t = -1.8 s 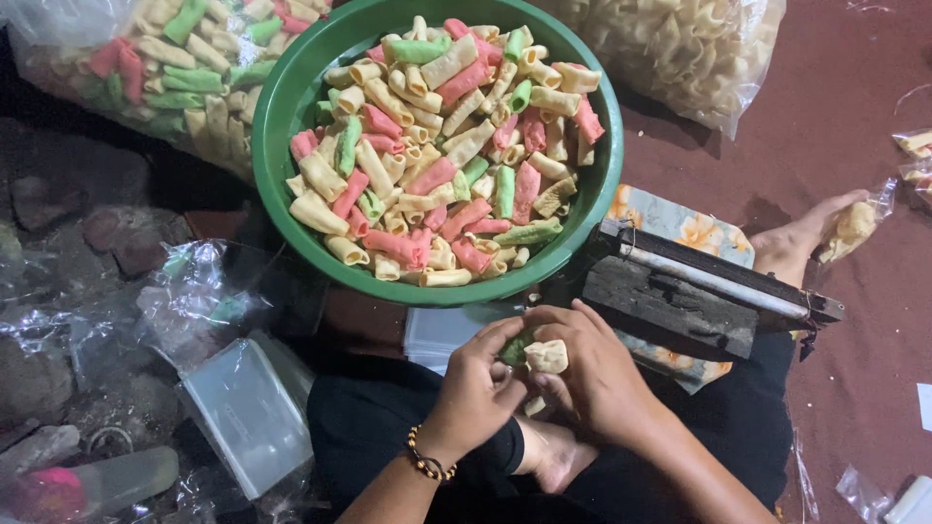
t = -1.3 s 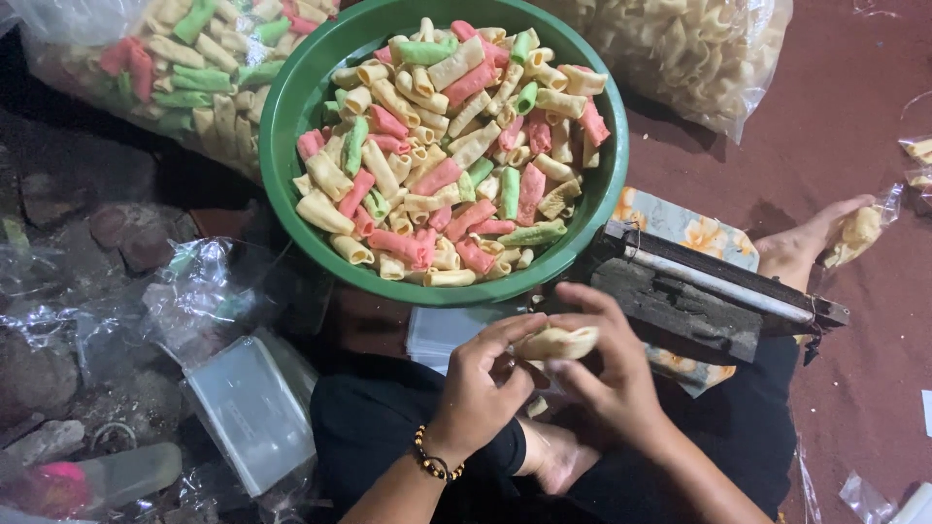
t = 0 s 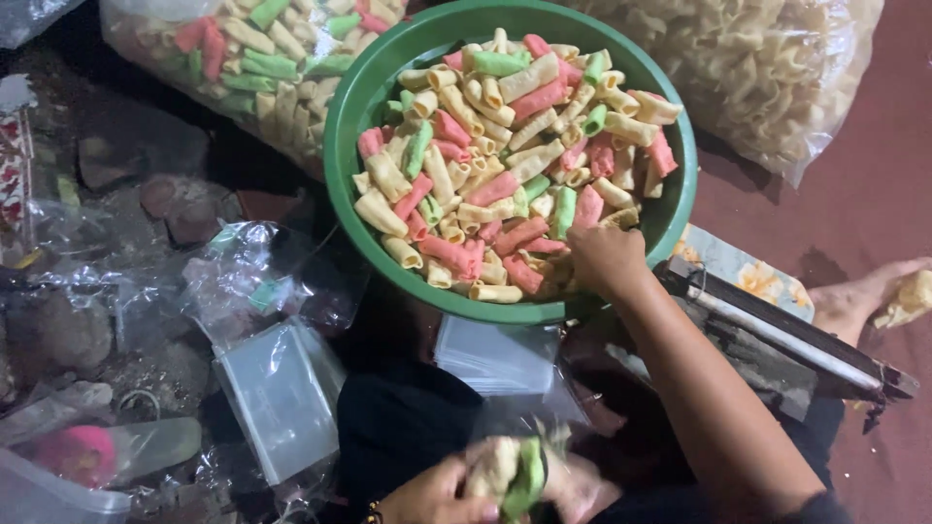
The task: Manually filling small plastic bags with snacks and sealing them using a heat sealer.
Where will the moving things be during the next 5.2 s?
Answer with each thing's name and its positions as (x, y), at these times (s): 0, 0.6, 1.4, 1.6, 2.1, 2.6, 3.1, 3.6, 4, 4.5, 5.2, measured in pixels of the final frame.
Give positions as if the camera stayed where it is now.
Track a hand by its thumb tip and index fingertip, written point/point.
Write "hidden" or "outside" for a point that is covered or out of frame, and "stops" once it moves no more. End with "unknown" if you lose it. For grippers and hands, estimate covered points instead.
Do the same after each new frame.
small clear plastic snack bag: (513, 466) (476, 389) (534, 420) (539, 451) (553, 419) (625, 420) (675, 444) (716, 396) (705, 388) (721, 402) (697, 450)
pink rolled snack: hidden (515, 263) (535, 364) (520, 410) (533, 393) (597, 409) (631, 435) (695, 378) (681, 378) (690, 391) hidden
left hand: (490, 515)/(518, 453) (481, 434)/(478, 343) (527, 444)/(537, 377) (542, 450)/(522, 422) (532, 394)/(548, 367) (598, 454)/(593, 440) (614, 421)/(631, 410) (701, 339)/(701, 342) (683, 317)/(682, 319) (704, 355)/(706, 355) (692, 424)/(690, 397)
right hand: (584, 252)/(587, 250) (506, 248)/(499, 219) (574, 373)/(564, 361) (563, 384)/(567, 389) (594, 377)/(584, 376) (664, 461)/(655, 455) (709, 469)/(712, 456) (789, 374)/(775, 367) (770, 350)/(765, 356) (778, 387)/(786, 365) (659, 494)/(664, 435)

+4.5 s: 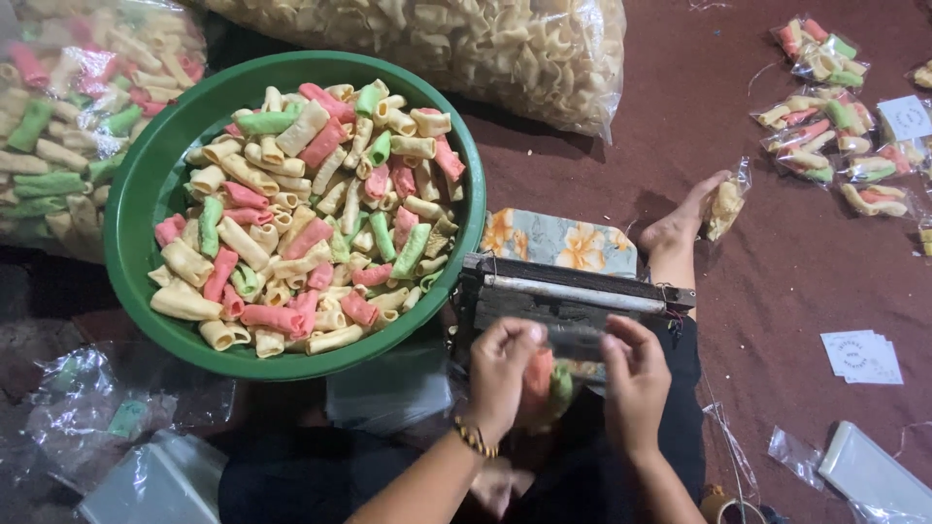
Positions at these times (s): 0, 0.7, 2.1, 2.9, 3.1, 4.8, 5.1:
small clear plastic snack bag: (553, 378) (500, 443) (705, 188) hidden hidden hidden hidden
small clear plastic snack bag: hidden hidden (458, 426) (380, 457) (329, 499) (326, 503) (326, 519)
left hand: (537, 337)/(540, 336) (502, 417)/(500, 391) (442, 448)/(451, 428) (369, 495)/(367, 484) (304, 499)/(303, 473) (299, 508)/(302, 482) (298, 515)/(311, 477)
right hand: (609, 344)/(612, 321) (532, 483)/(525, 424) (479, 452)/(471, 426) (416, 392)/(409, 395) (373, 308)/(369, 291) (360, 320)/(337, 297) (328, 342)/(337, 333)

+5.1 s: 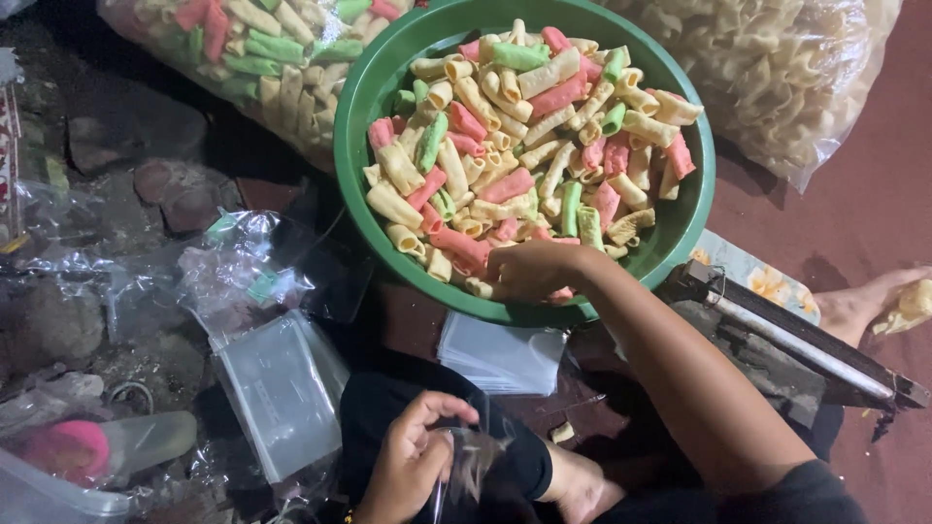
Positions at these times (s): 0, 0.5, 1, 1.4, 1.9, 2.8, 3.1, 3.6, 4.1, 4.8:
small clear plastic snack bag: (472, 458) (483, 457) (486, 442) (496, 440) (497, 441) (516, 430) (525, 440) (523, 436) (542, 444) (574, 454)
handful of cream and pink rolled snacks: hidden hidden (498, 260) (498, 279) (506, 280) (560, 296) (569, 321) (553, 359) (569, 374) (590, 424)
left hand: (444, 444)/(463, 413) (446, 427)/(459, 415) (466, 399)/(463, 391) (490, 392)/(504, 391) (495, 390)/(517, 385) (554, 384)/(564, 353) (561, 394)/(573, 361) (543, 393)/(559, 340) (555, 394)/(569, 334) (582, 443)/(596, 409)
right hand: (499, 292)/(499, 285) (512, 300)/(517, 291) (510, 284)/(523, 277) (501, 299)/(511, 291) (516, 299)/(525, 292) (569, 283)/(561, 284) (578, 325)/(571, 317) (578, 390)/(570, 364) (585, 393)/(582, 364) (652, 364)/(636, 310)

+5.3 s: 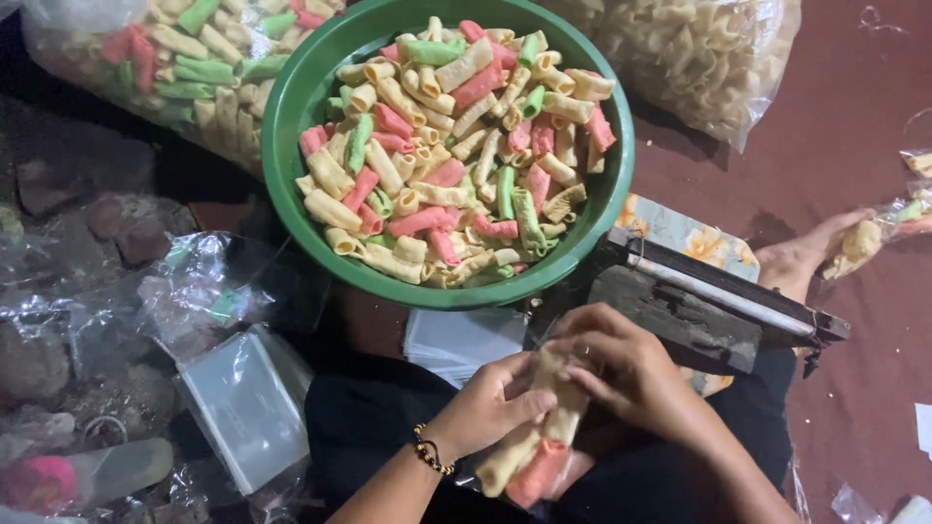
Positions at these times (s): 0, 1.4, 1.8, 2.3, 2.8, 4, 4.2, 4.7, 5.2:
small clear plastic snack bag: (536, 429) (662, 400) (686, 366) (672, 364) (698, 371) (694, 413) hidden hidden hidden
handful of cream and pink rolled snacks: (536, 432) (662, 400) (686, 366) (672, 367) (698, 371) (694, 413) hidden hidden hidden
left hand: (549, 404)/(559, 371) (623, 385)/(639, 372) (675, 329)/(675, 326) (657, 286)/(655, 294) (686, 342)/(687, 341) (595, 501)/(586, 395) (474, 468)/(480, 415) (526, 421)/(529, 407) (543, 417)/(544, 400)
right hand: (565, 377)/(551, 353) (705, 426)/(709, 410) (748, 349)/(735, 338) (741, 317)/(736, 326) (733, 360)/(743, 337) (733, 446)/(704, 432) (861, 416)/(826, 339) (578, 410)/(566, 384) (574, 410)/(566, 412)

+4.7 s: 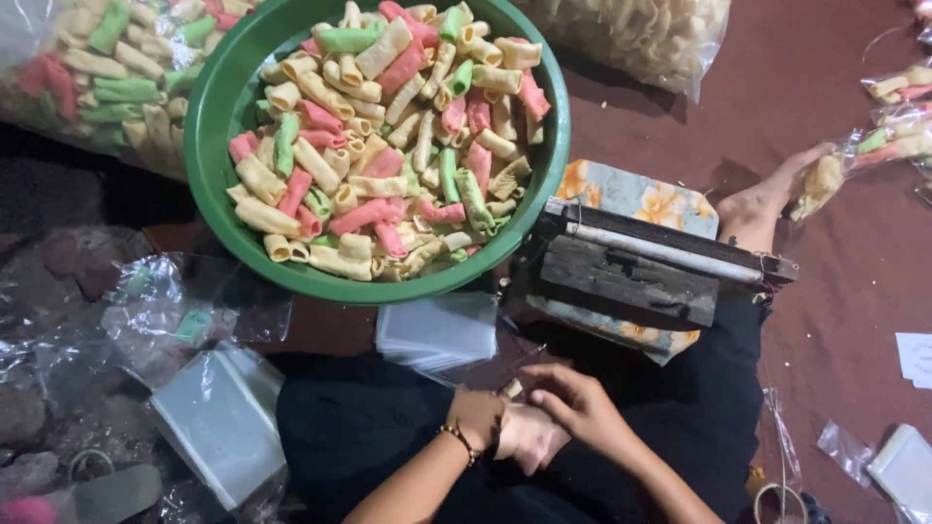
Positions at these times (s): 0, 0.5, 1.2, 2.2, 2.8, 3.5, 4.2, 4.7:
small clear plastic snack bag: (513, 381) (512, 395) (364, 420) (375, 418) (375, 387) (394, 393) (367, 403) (357, 384)
handful of cream, green and pink rolled snacks: hidden hidden hidden (363, 166) (375, 345) (390, 358) (370, 392) (366, 399)
left hand: (502, 412)/(504, 397) (499, 410)/(499, 393) (330, 401)/(342, 380) (338, 411)/(339, 400) (390, 381)/(400, 338) (396, 400)/(391, 336) (362, 418)/(375, 359) (360, 414)/(362, 368)
right hand: (537, 398)/(523, 374) (533, 398)/(526, 401) (434, 233)/(445, 210) (365, 207)/(362, 188) (370, 381)/(361, 343) (433, 398)/(399, 337) (388, 443)/(372, 396) (374, 272)/(361, 256)

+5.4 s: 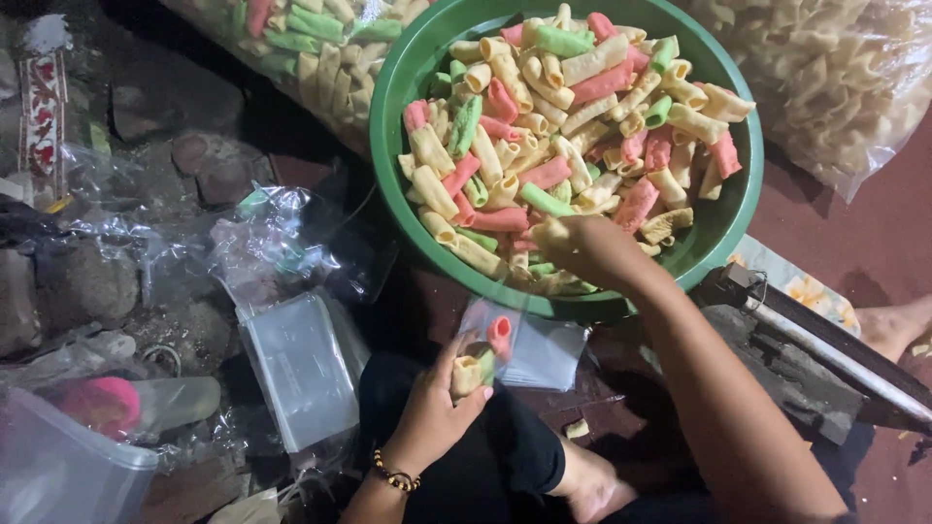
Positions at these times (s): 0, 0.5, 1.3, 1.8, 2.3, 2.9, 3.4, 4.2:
small clear plastic snack bag: (484, 357) (505, 370) (520, 401) (519, 389) (562, 419) (600, 448) (642, 440) (748, 458)
handful of cream, green and pink rolled snacks: (479, 364) (502, 373) (515, 422) (514, 409) (558, 446) (598, 483) (640, 460) (751, 462)
cream rolled snacks: (550, 236) (574, 336) (519, 379) (524, 360) (555, 385) (603, 404) (642, 425) (744, 452)
left hand: (484, 395)/(472, 332) (510, 396)/(507, 331) (510, 452)/(512, 390) (510, 434)/(513, 366) (555, 449)/(565, 387) (597, 431)/(614, 373) (627, 433)/(641, 416) (722, 445)/(741, 433)
right hand: (544, 246)/(549, 249) (579, 364)/(549, 292) (584, 258)/(595, 232) (641, 248)/(622, 232) (597, 361)/(588, 367) (665, 417)/(654, 371) (721, 433)/(684, 422) (797, 513)/(797, 491)

